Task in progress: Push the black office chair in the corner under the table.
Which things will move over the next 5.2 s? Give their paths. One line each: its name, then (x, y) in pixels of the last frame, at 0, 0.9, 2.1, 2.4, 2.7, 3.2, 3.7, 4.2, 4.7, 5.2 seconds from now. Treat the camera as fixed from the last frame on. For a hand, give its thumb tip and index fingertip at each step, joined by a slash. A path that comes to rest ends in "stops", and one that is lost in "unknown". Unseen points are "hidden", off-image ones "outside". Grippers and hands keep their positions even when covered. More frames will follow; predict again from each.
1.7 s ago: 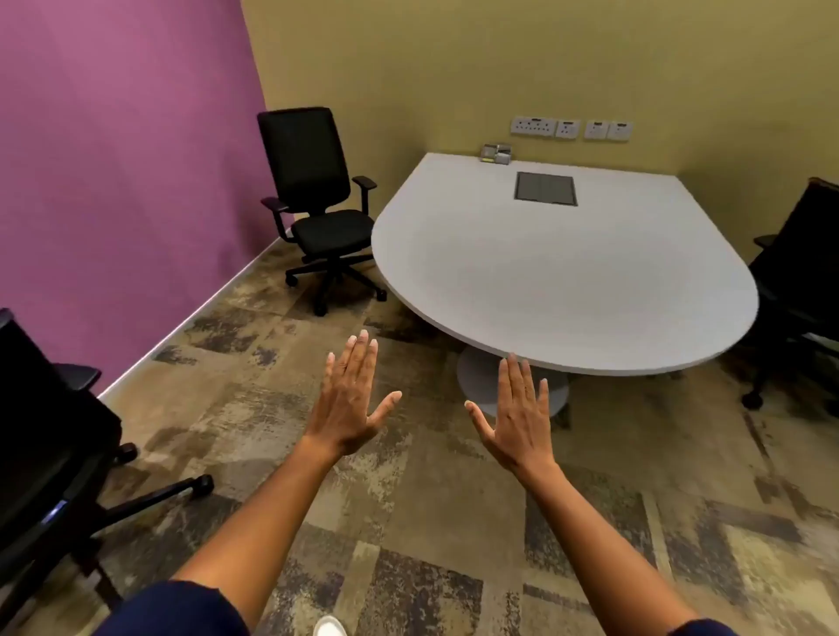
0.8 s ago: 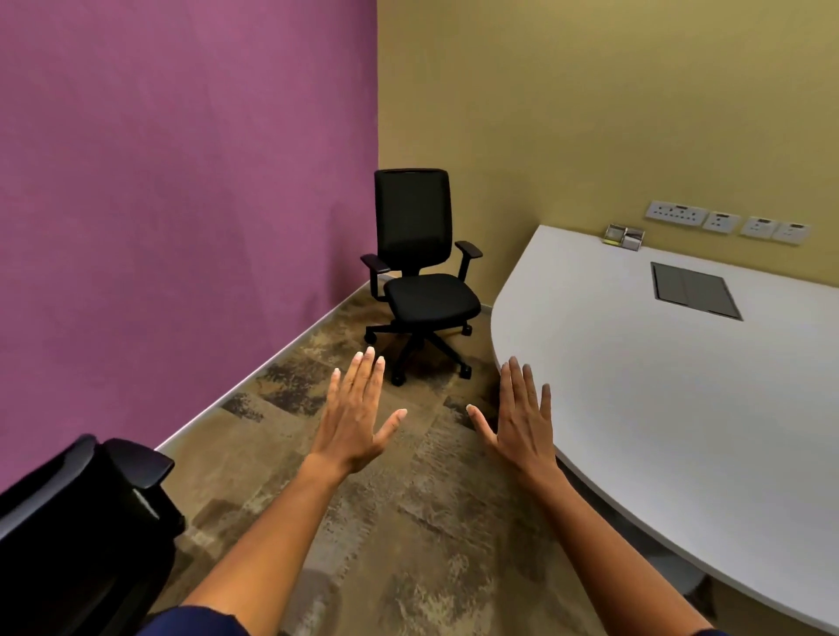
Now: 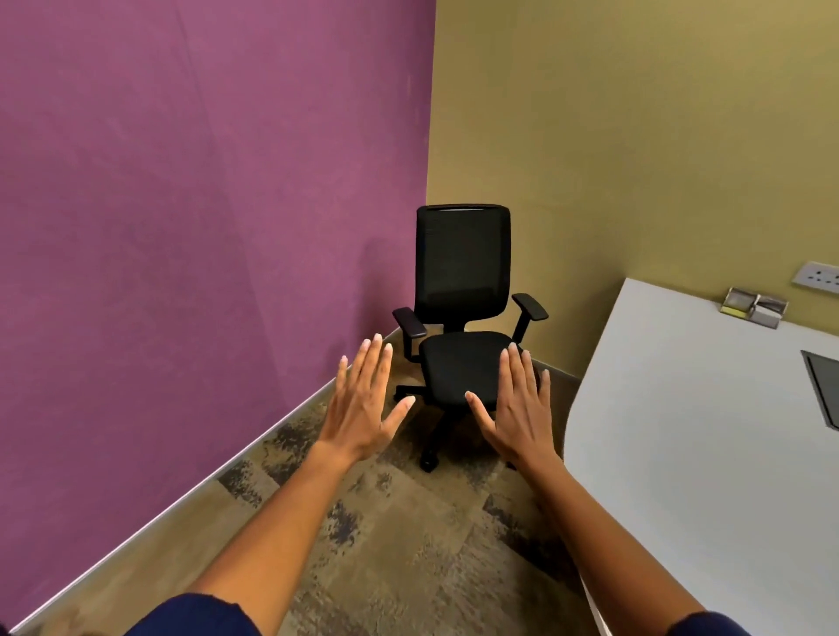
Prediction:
black mesh-back office chair: (465, 328) (465, 328) (467, 286) (470, 289) (472, 289) (461, 294) (449, 287) (445, 282) (474, 275) (494, 272)
left hand: (407, 397)/(383, 347) (364, 228)/(357, 210) (439, 182)/(444, 178) (461, 183)/(472, 185) (471, 193)/(487, 194) (454, 204)/(471, 205) (435, 210)/(451, 213) (434, 215)/(451, 222) (461, 215)/(476, 230) (490, 225)/(501, 239)
right hand: (471, 389)/(503, 353) (407, 231)/(430, 214) (413, 199)/(425, 193) (422, 194)/(432, 206) (426, 200)/(434, 205) (420, 216)/(418, 218) (400, 219)/(429, 221) (414, 213)/(432, 229) (447, 213)/(468, 236) (475, 219)/(490, 247)

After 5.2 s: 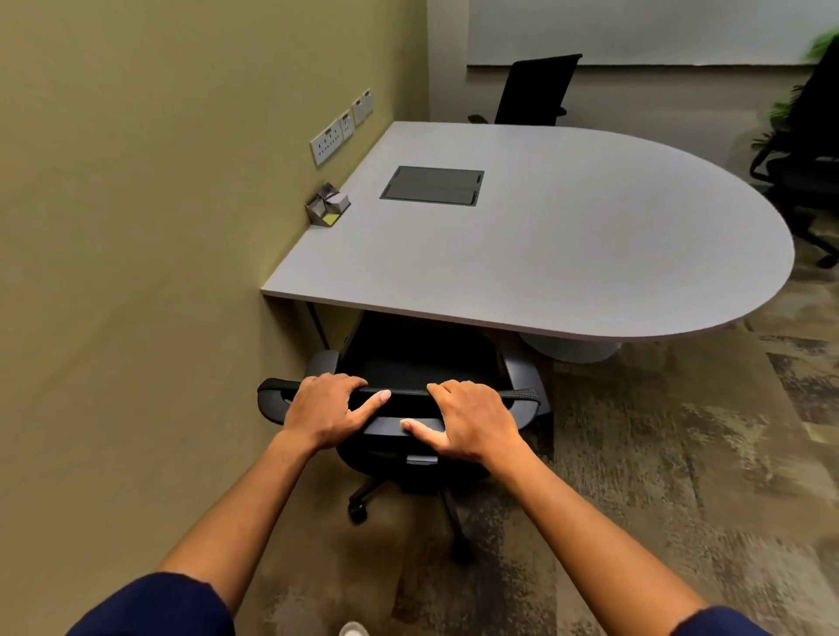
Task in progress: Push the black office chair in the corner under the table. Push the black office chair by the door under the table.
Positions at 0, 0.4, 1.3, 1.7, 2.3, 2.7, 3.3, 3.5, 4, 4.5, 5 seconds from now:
black mesh-back office chair: (409, 417) (362, 357) (312, 275) (324, 252) (322, 247) (312, 254) (312, 254) (312, 254) hidden hidden hidden
left hand: (385, 389)/(367, 385) (384, 343)/(367, 347) (337, 267)/(331, 271) (344, 249)/(338, 254) (340, 247)/(336, 253) (338, 264)/(334, 249) (405, 247)/(415, 215) (465, 268)/(483, 236) outside outside outside
right hand: (403, 417)/(437, 394) (396, 356)/(427, 345) (357, 274)/(388, 285) (364, 257)/(392, 269) (358, 254)/(383, 265) (357, 247)/(391, 241) (482, 233)/(535, 230) (567, 264)/(635, 266) outside outside outside

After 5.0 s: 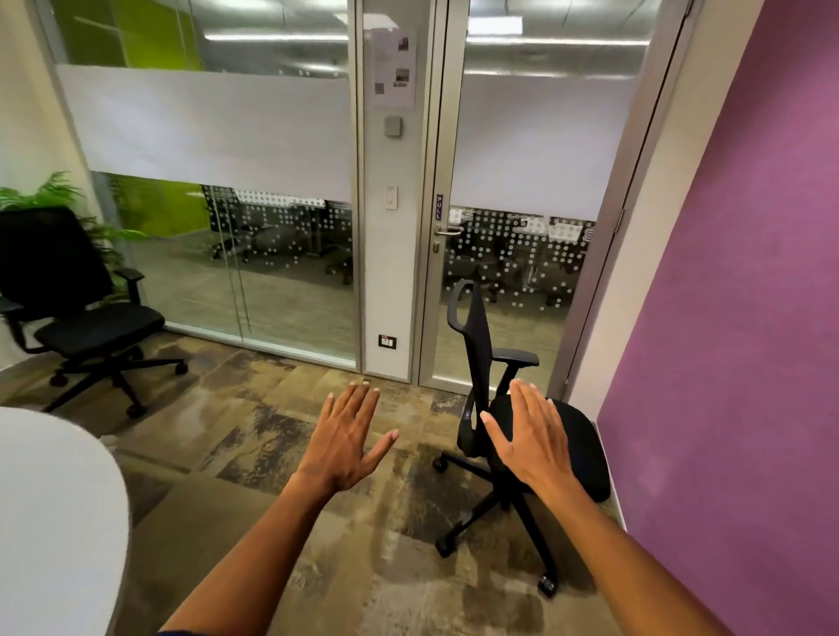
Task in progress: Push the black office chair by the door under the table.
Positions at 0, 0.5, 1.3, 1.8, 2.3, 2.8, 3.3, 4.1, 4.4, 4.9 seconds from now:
black mesh-back office chair: (509, 420) (509, 420) (509, 420) (509, 420) (508, 422) (508, 425) (512, 423) (498, 422) (484, 419) (450, 406)
left hand: (396, 431)/(375, 391) (400, 349)/(393, 334) (447, 285)/(449, 282) (454, 285)/(470, 283) (460, 287)/(484, 295) (456, 282)/(484, 298) (461, 281)/(485, 298) (445, 284)/(465, 300) (430, 282)/(451, 298) (405, 272)/(424, 287)
right hand: (487, 416)/(515, 389) (450, 332)/(476, 320) (469, 282)/(493, 284) (469, 280)/(496, 289) (468, 289)/(493, 306) (459, 289)/(477, 313) (464, 289)/(468, 313) (446, 287)/(448, 314) (431, 287)/(431, 312) (404, 275)/(396, 292)

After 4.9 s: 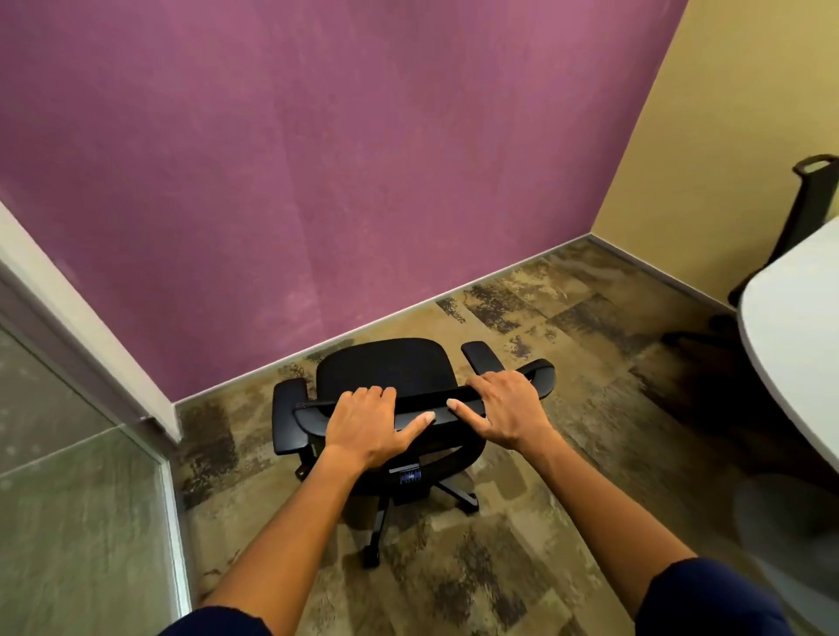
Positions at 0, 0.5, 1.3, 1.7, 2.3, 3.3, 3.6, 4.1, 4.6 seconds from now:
black mesh-back office chair: (400, 420) (430, 455) (469, 461) (485, 438) (523, 376) (571, 306) (582, 292) (602, 272) (608, 267)
left hand: (428, 413)/(387, 401) (483, 491)/(431, 463) (526, 494)/(471, 452) (511, 427)/(472, 399) (551, 318)/(525, 309) (568, 208)/(565, 215) (579, 197)/(576, 203) (597, 179)/(599, 187) (598, 168)/(605, 179)
right hand: (448, 395)/(480, 398) (506, 468)/(536, 465) (557, 472)/(596, 490) (545, 421)/(579, 440) (580, 322)/(603, 342) (592, 226)/(606, 244) (602, 211)/(616, 229) (616, 186)/(628, 210) (613, 187)/(619, 201)

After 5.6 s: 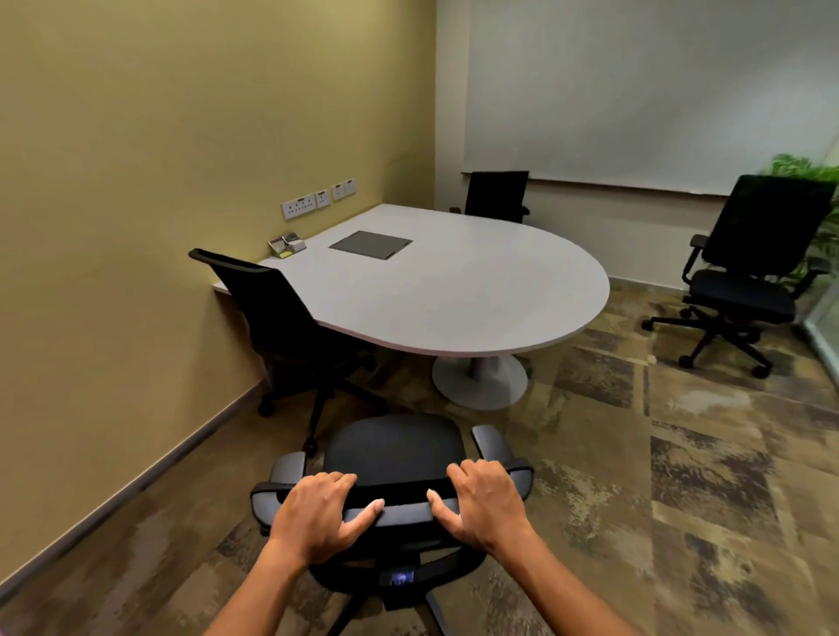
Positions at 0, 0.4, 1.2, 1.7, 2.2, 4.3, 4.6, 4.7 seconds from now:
black mesh-back office chair: (396, 511) (406, 458) (419, 369) (442, 319) (437, 307) (423, 298) (427, 290) (427, 290)
left hand: (380, 497)/(353, 483) (383, 450)/(359, 446) (406, 351)/(391, 344) (429, 303)/(415, 300) (420, 285)/(405, 290) (405, 280)/(407, 286) (413, 272)/(398, 292) (412, 269)/(398, 290)
right hand: (433, 495)/(465, 498) (434, 454)/(464, 458) (442, 355)/(463, 362) (457, 304)/(473, 311) (453, 288)/(468, 296) (448, 315)/(457, 317) (446, 303)/(454, 301) (446, 302)/(454, 300)

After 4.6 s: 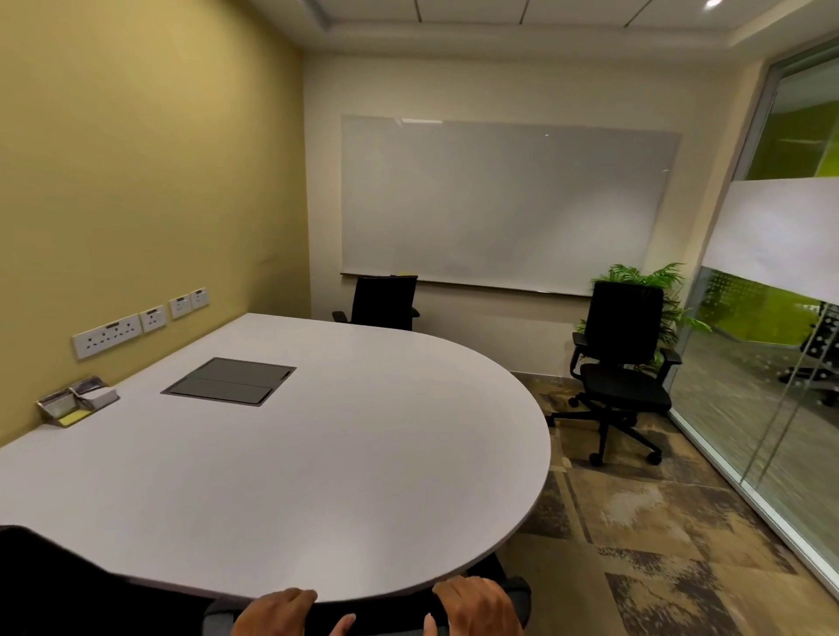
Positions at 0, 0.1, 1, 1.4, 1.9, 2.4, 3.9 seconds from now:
black mesh-back office chair: (380, 614) (381, 615) outside outside outside outside outside
left hand: (354, 596)/(316, 627) (351, 589)/(315, 621) (378, 631)/outside (375, 582)/(329, 596) (362, 627)/(317, 630) outside (294, 630)/outside
right hand: outside/(435, 623) outside/(434, 620) outside (453, 591)/(471, 595) (444, 625)/(464, 633) outside outside

